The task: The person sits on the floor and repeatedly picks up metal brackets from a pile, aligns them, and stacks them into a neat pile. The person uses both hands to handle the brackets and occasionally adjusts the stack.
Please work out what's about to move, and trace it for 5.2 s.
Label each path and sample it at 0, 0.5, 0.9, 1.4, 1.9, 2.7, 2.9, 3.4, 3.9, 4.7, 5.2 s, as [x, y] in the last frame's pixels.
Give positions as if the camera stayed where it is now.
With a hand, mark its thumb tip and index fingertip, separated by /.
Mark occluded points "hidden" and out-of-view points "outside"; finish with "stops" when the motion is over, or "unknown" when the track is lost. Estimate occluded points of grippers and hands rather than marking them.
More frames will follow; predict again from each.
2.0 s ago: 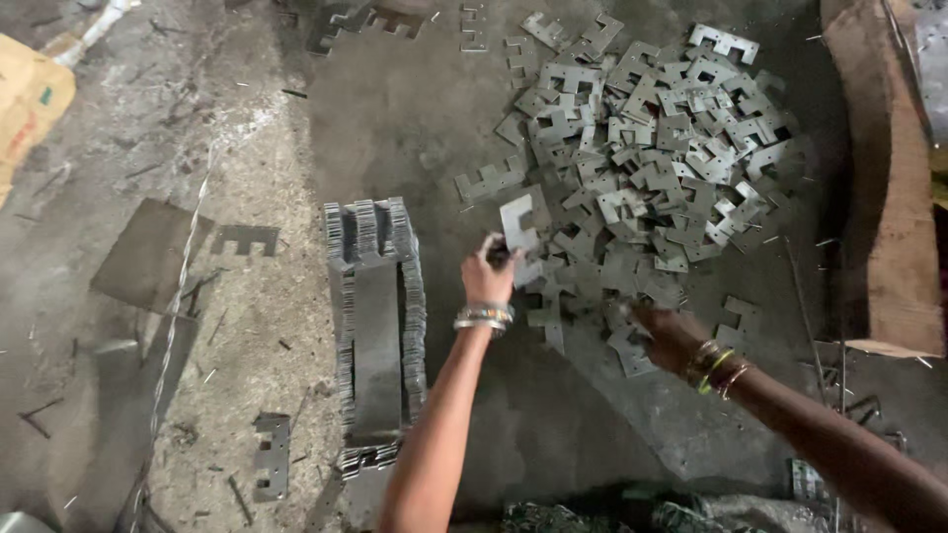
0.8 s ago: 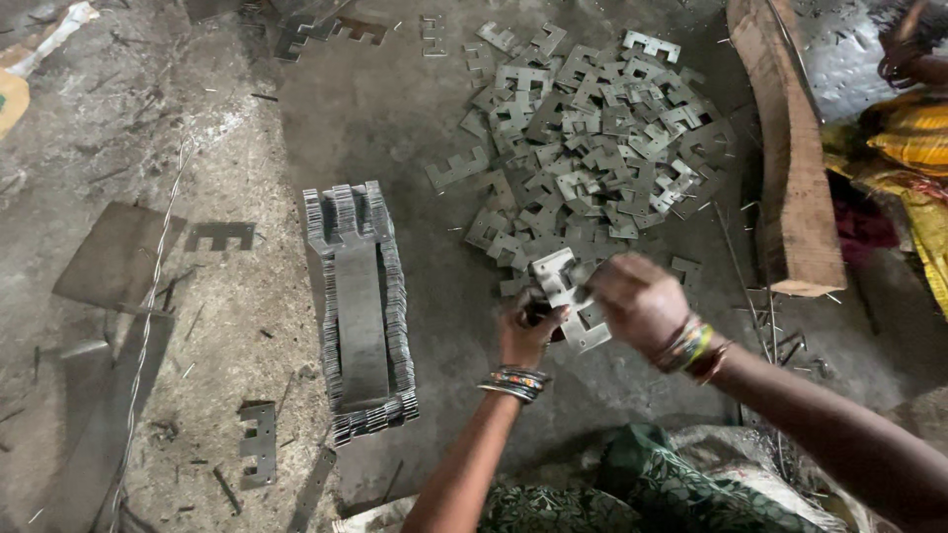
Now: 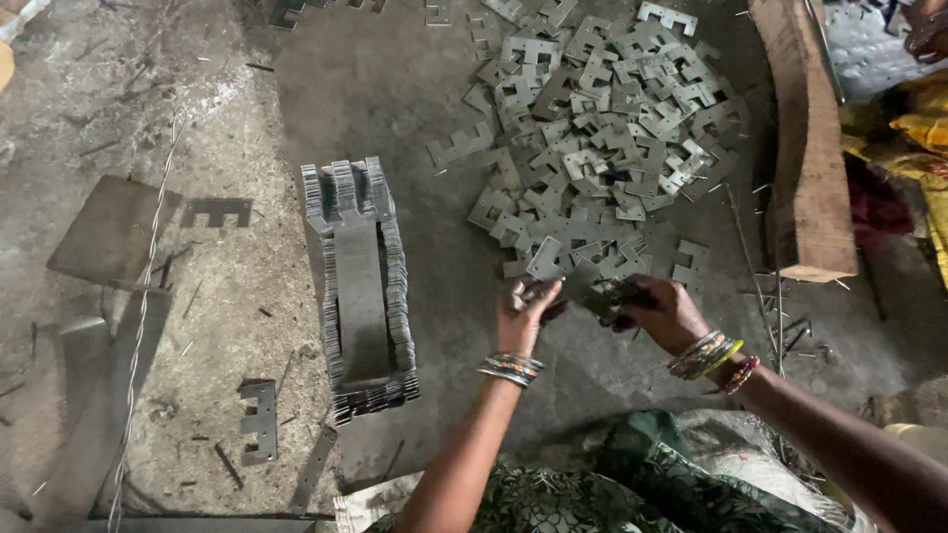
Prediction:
handful of E-shaped metal brackets: [544, 278] [535, 280] [545, 307] [575, 304] [518, 305] [512, 317] [510, 311] [510, 321] [506, 319] [537, 328] [530, 318]
E-shaped metal bracket: [690, 266] [690, 266] [690, 266] [681, 276] [665, 272] [540, 332] [539, 320] [532, 323] hidden hidden hidden
left hand: [554, 287]/[547, 282] [538, 280]/[528, 278] [535, 283]/[537, 303] [588, 312]/[585, 307] [519, 297]/[509, 298] [510, 298]/[500, 297] [510, 298]/[501, 298] [509, 302]/[502, 301] [504, 302]/[497, 303] [537, 329]/[535, 314] [506, 299]/[539, 301]
right hand: [624, 312]/[617, 291] [617, 323]/[609, 302] [630, 307]/[616, 285] [672, 243]/[693, 247] [663, 276]/[666, 268] [572, 343]/[558, 327] [577, 347]/[563, 327] [564, 349]/[552, 338] [576, 359]/[558, 349] [653, 362]/[673, 353] [628, 346]/[625, 324]

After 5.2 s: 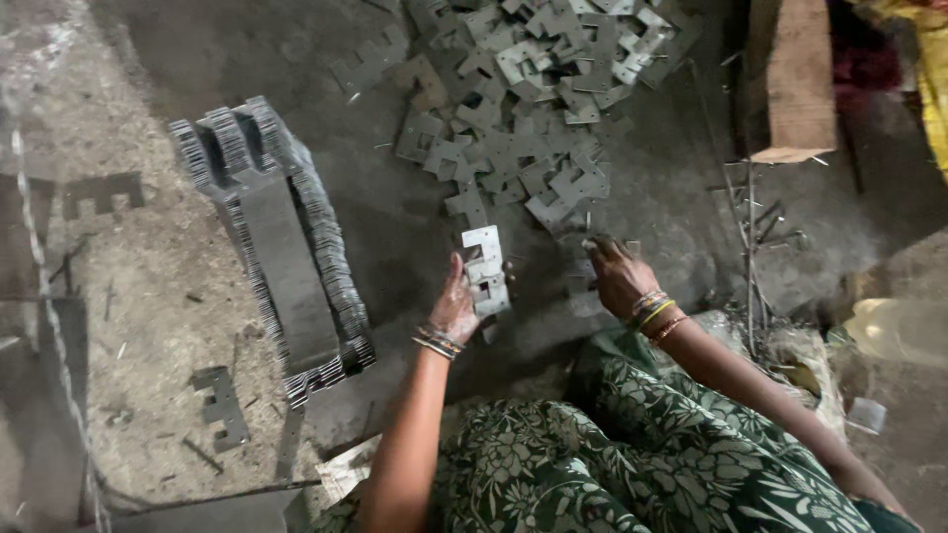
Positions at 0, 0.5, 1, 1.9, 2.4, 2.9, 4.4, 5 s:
left hand: [452, 254]/[492, 249] [453, 249]/[499, 251] [445, 248]/[477, 248] [444, 243]/[486, 241] [421, 236]/[480, 233] [490, 273]/[486, 253] [486, 274]/[476, 265] [457, 263]/[474, 257]
right hand: [599, 281]/[594, 256] [572, 263]/[548, 248] [563, 192]/[539, 176] [561, 206]/[539, 194] [532, 160]/[512, 127] [524, 232]/[519, 203] [633, 183]/[649, 156] [564, 232]/[565, 197]

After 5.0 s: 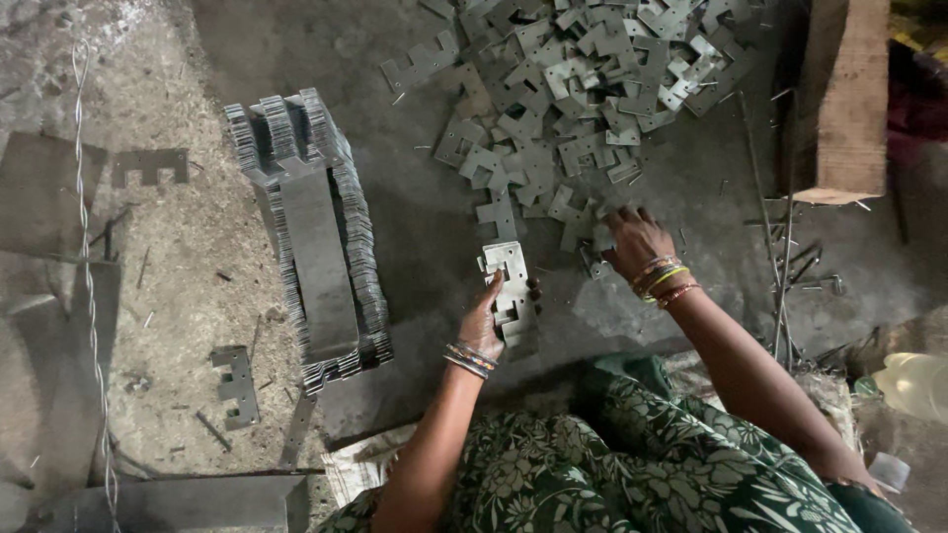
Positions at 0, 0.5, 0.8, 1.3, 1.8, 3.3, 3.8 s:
handful of E-shaped metal brackets: [508, 290] [511, 301] [512, 306] [507, 311] [517, 299] [469, 304] [492, 290]
left hand: [497, 275]/[513, 271] [499, 283]/[515, 279] [502, 287]/[520, 286] [497, 290]/[519, 283] [499, 285]/[509, 280] [421, 277]/[473, 276] [450, 262]/[486, 260]
right hand: [605, 255]/[609, 220] [603, 262]/[602, 230] [599, 264]/[603, 220] [598, 274]/[584, 265] [597, 231]/[585, 208] [717, 225]/[741, 237] [550, 226]/[542, 183]

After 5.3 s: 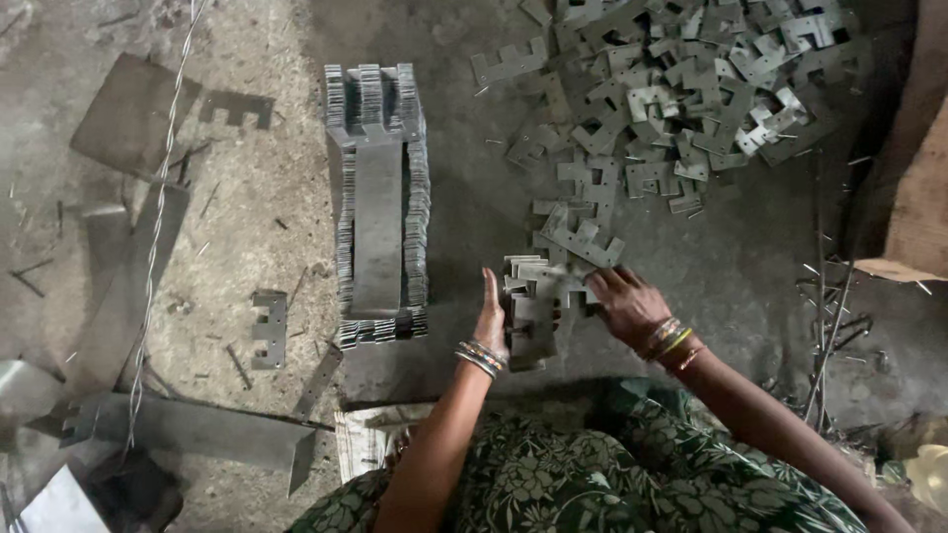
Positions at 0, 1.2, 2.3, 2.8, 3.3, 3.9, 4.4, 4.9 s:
handful of E-shaped metal brackets: [530, 311] [514, 307] [498, 282] [496, 291] [524, 305] [519, 296] stops
left hand: [481, 273]/[528, 279] [497, 275]/[510, 275] [447, 249]/[481, 245] [449, 259]/[506, 265] [492, 273]/[532, 279] [496, 263]/[515, 263] [516, 286]/[526, 276] [486, 272]/[524, 275]
right hand: [591, 311]/[593, 283] [580, 252]/[574, 228] [592, 218]/[568, 177] [625, 284]/[624, 254] [612, 264]/[631, 232] [598, 240]/[614, 219] [602, 267]/[606, 245] [570, 276]/[576, 255]

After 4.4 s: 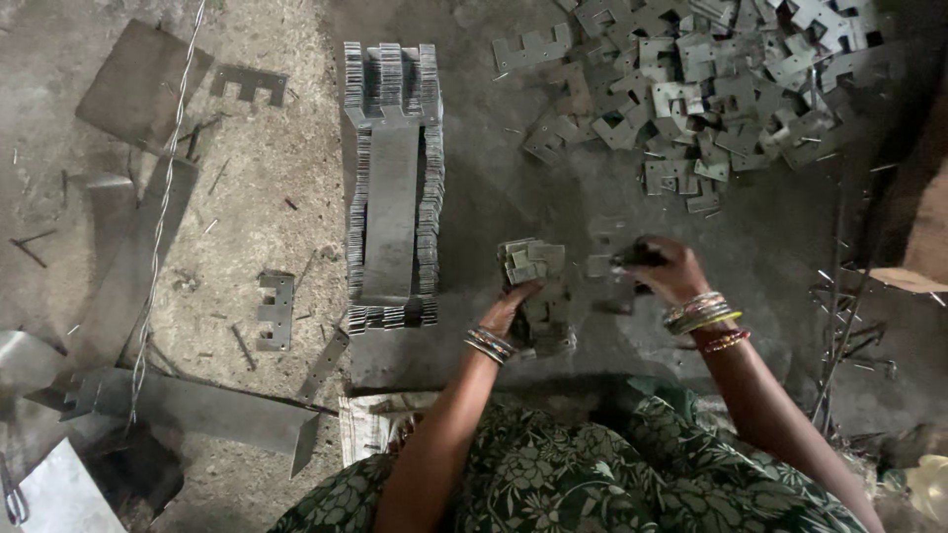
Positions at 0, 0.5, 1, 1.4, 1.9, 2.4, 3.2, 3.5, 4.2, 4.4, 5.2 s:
handful of E-shaped metal brackets: [539, 293] [537, 297] [536, 286] [500, 303] [541, 284] [609, 306] [612, 309] [627, 311] [564, 245] [448, 150] [391, 74]
left hand: [538, 282]/[547, 272] [507, 266]/[544, 271] [521, 256]/[548, 265] [510, 283]/[536, 272] [546, 325]/[536, 291] [598, 313]/[591, 281] [601, 292]/[598, 270] [609, 307]/[621, 288] [554, 268]/[548, 237] [466, 175]/[461, 143] [406, 171]/[427, 110]
right hand: [626, 266]/[631, 243] [595, 274]/[602, 253] [619, 250]/[622, 221] [345, 180]/[330, 152] [530, 236]/[510, 197] [619, 330]/[626, 299] [622, 333]/[648, 289] [624, 329]/[649, 286] [731, 322]/[779, 300] [764, 317]/[801, 308] [835, 341]/[854, 348]

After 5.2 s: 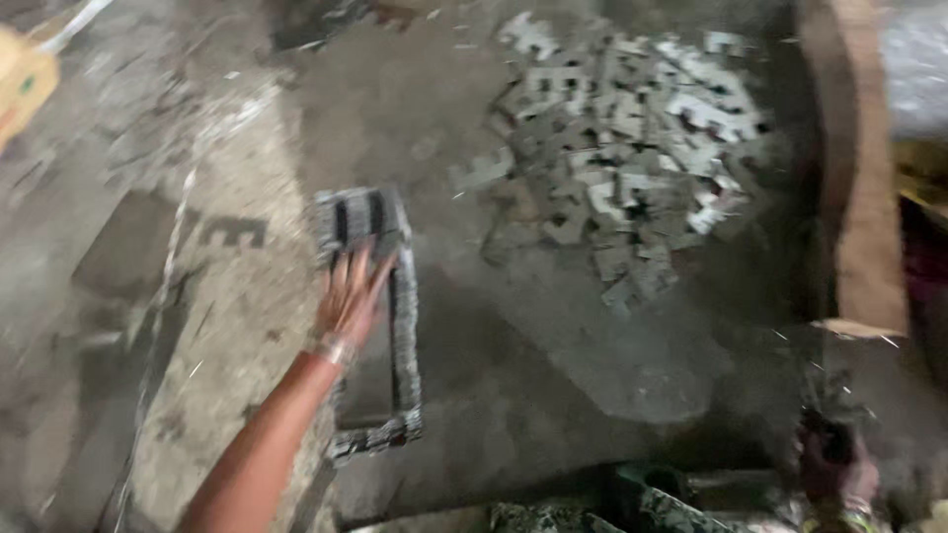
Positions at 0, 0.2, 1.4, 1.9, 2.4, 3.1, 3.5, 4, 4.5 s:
long thin metal rods: [812, 378] [800, 273] [696, 348] [531, 264] [613, 382] [801, 371] [839, 334] [833, 376] [809, 365]
loose heap of E-shaped metal brackets: [630, 148] [630, 148] [604, 221] [604, 205] [606, 227] [600, 245] stops
left hand: [377, 310]/[390, 257] [387, 441]/[409, 381] outside/[452, 484] outside/[440, 503] outside/[453, 496] [500, 483]/[508, 436] [567, 412]/[571, 388] [589, 410]/[586, 374] [622, 446]/[607, 398]
right hand: [804, 416]/[825, 419] [780, 336]/[787, 338] [672, 467]/[691, 429] [582, 321]/[579, 288] [709, 482]/[705, 441] [804, 459]/[824, 445] [875, 436]/[888, 428] [828, 468]/[838, 438] [766, 474]/[805, 428]

